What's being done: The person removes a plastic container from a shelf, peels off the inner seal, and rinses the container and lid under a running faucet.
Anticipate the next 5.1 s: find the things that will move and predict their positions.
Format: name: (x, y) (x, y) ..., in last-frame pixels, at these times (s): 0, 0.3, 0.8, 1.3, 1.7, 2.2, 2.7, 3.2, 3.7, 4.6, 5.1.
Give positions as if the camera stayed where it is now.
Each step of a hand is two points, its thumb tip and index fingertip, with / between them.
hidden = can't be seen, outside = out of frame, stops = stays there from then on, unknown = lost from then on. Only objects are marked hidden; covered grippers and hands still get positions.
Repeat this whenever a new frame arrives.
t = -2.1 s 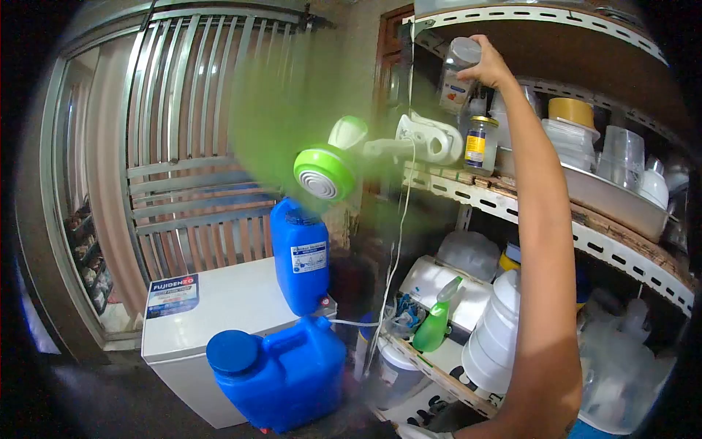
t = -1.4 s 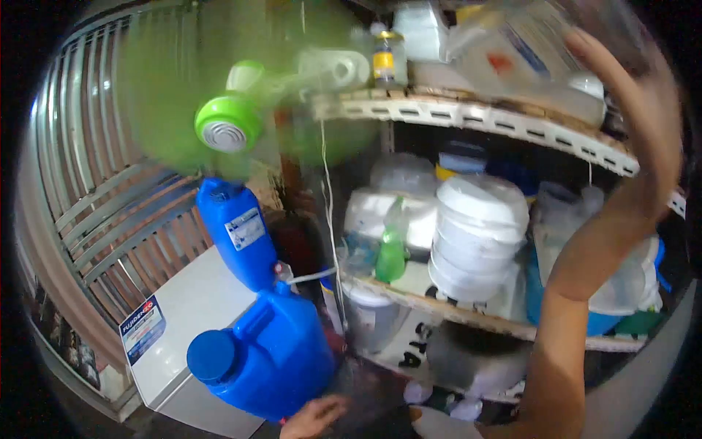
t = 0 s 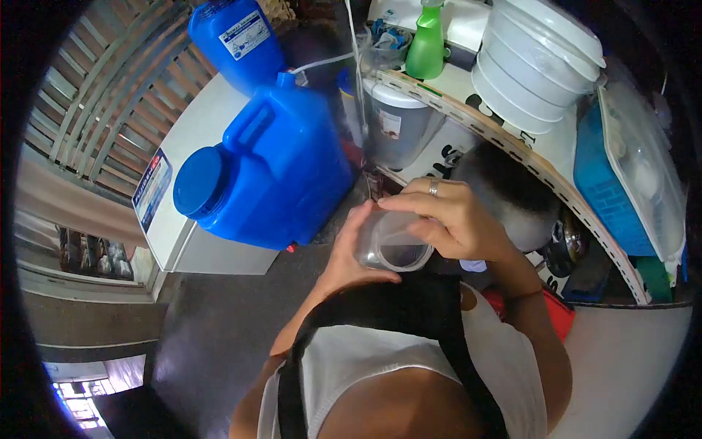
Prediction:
clear plastic onion powder container: (393, 239) (394, 242) (393, 236) (396, 233) (393, 233) (389, 208) (393, 224) (388, 242) (386, 236) (376, 210) (373, 202)
left hand: (398, 279)/(370, 200) (400, 279)/(369, 202) (405, 254)/(370, 199) unknown
right hand: (404, 227)/(393, 200) (404, 234)/(385, 199) (401, 267)/(383, 194) (404, 272)/(383, 191) (404, 271)/(383, 192) (414, 194)/(396, 176) (415, 212)/(399, 199) (415, 256)/(389, 233) (414, 240)/(387, 224) (412, 140)/(392, 122) (402, 172)/(384, 147)

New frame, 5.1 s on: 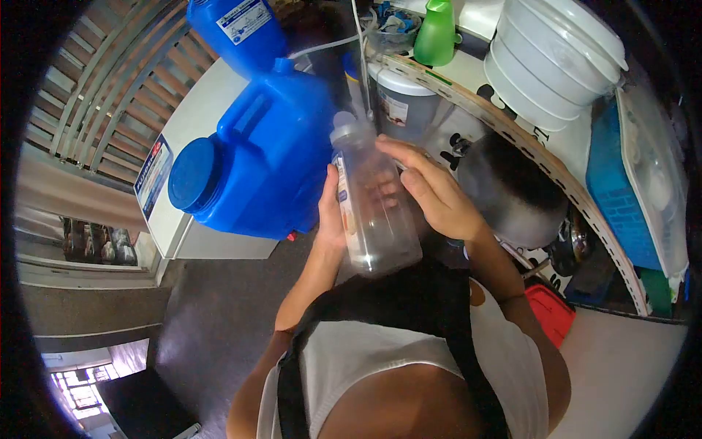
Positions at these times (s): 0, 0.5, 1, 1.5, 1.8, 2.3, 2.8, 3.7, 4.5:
clear plastic onion powder container: (373, 201) (377, 204) (379, 186) (376, 192) (364, 189) (357, 189) (360, 192) (373, 193) (374, 197)
left hand: (326, 161)/(378, 154) (326, 161)/(382, 159) (331, 158)/(346, 139) (344, 167)/(344, 147) (335, 164)/(336, 146) (334, 166)/(329, 144) unknown
right hand: (405, 171)/(386, 143) (410, 181)/(390, 149) (389, 218)/(401, 158) (404, 211)/(408, 158) (402, 241)/(389, 178) (398, 247)/(388, 181) (400, 252)/(392, 189) (413, 202)/(406, 183) (402, 236)/(416, 153)

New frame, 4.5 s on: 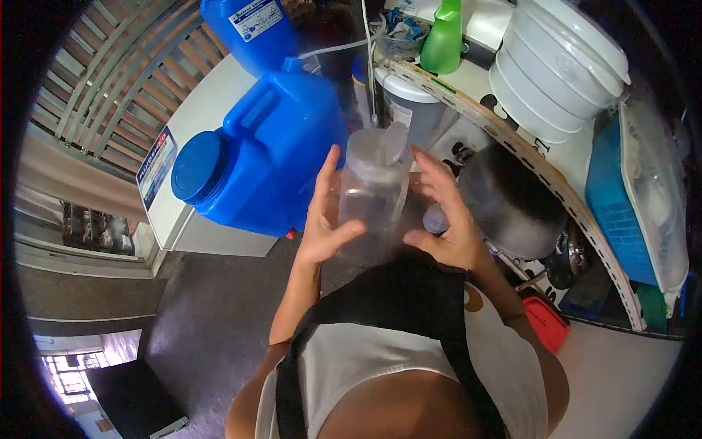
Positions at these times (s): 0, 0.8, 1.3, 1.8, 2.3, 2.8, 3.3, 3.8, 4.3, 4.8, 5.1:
clear plastic onion powder container: (373, 198) (352, 184) (356, 183) (315, 194) (182, 266) (163, 292) (209, 279) (185, 385) outside outside outside
left hand: (370, 224)/(333, 145) (311, 171)/(329, 147) (318, 168)/(331, 145) (282, 191)/(275, 153) (194, 300)/(178, 275) (166, 301)/(164, 291) (177, 307)/(174, 289) (181, 410)/(166, 375) outside outside outside
right hand: (399, 237)/(416, 156) (399, 229)/(396, 169) (391, 245)/(385, 175) unknown

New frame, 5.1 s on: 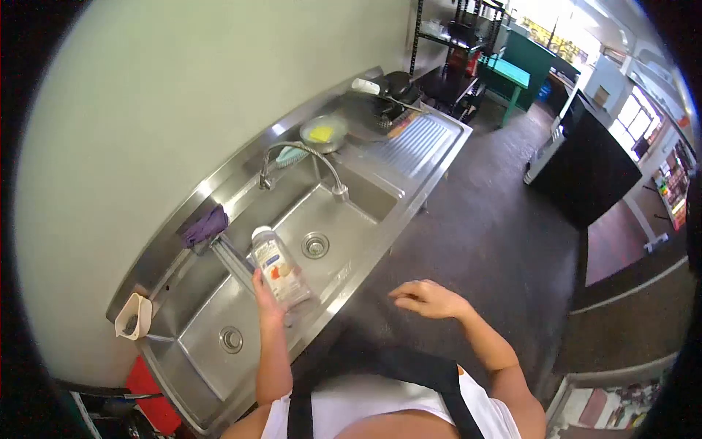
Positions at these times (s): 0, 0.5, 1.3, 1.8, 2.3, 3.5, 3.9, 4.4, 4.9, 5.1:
clear plastic onion powder container: (280, 269) (297, 222) (322, 214) (328, 207) (340, 208) (337, 209) (341, 212) (324, 221) stops
left hand: (255, 264)/(277, 253) (281, 218)/(294, 215) (310, 210)/(313, 214) (319, 206)/(326, 211) (318, 208)/(325, 213) (320, 205)/(330, 205) (325, 211)/(330, 214) (321, 209)/(314, 225) (321, 215)/(312, 224) (313, 216)/(310, 228)
right hand: (400, 297)/(395, 290) (367, 187)/(364, 189) (301, 163)/(294, 166) (258, 179)/(258, 190) (275, 175)/(280, 180) (350, 219)/(337, 208) (333, 209)/(323, 196) (329, 218)/(321, 211) (330, 225)/(325, 219) (333, 229)/(324, 214)

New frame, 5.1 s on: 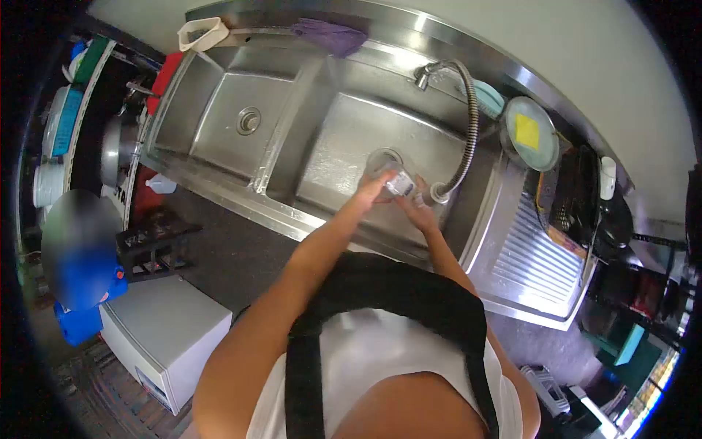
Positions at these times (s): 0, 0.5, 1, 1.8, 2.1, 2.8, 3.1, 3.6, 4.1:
clear plastic onion powder container: (395, 181) (397, 179) (383, 183) (402, 182) (402, 182) (405, 185) (407, 185) (415, 193) (410, 186)
gray scouring pad: hidden hidden (189, 28) (196, 28) (202, 8) (528, 175) (549, 133) (442, 183) (428, 179)
left hand: (396, 169)/(389, 166) (344, 140)/(331, 130) (198, 30)/(199, 28) (200, 23)/(196, 21) (196, 13)/(201, 5) (382, 195)/(388, 161) (396, 198)/(394, 167) (403, 205)/(396, 174) (402, 171)/(401, 170)
right hand: (397, 196)/(417, 175) (404, 186)/(412, 170) (395, 193)/(402, 167) (415, 205)/(414, 205) (404, 203)/(406, 201) (520, 176)/(532, 176) (548, 136)/(555, 133) (445, 189)/(451, 179) (422, 182)/(428, 170)

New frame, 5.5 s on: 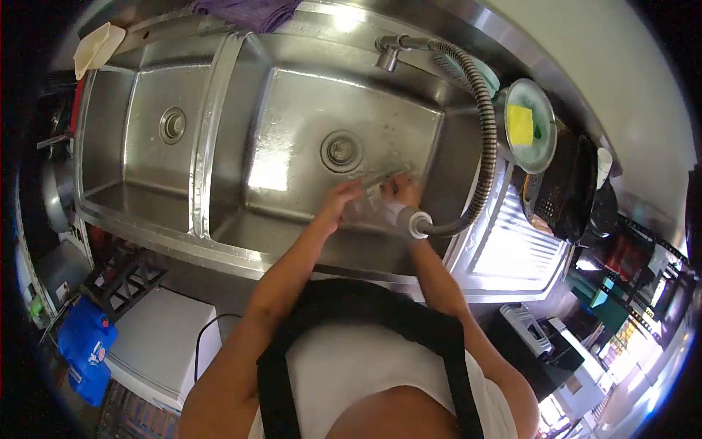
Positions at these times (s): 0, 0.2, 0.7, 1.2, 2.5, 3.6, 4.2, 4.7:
clear plastic onion powder container: (373, 195) (371, 196) (375, 193) (375, 193) (375, 194) (385, 187) (376, 184) (380, 185)
gray scouring pad: (393, 188) (391, 190) (410, 180) (409, 183) (400, 186) (378, 193) (375, 212) (377, 219)
left hand: (358, 188)/(360, 179) (355, 188)/(356, 178) (355, 185)/(357, 177) (358, 190)/(357, 181) (356, 184)/(361, 184) (366, 175)/(365, 173) (366, 172)/(361, 169) (372, 174)/(362, 169)
right hand: (386, 183)/(390, 182) (383, 184)/(386, 184) (397, 174)/(401, 174) (398, 180)/(402, 178) (390, 185)/(393, 182) (376, 192)/(384, 181) (370, 194)/(376, 190) (376, 191)/(378, 189)

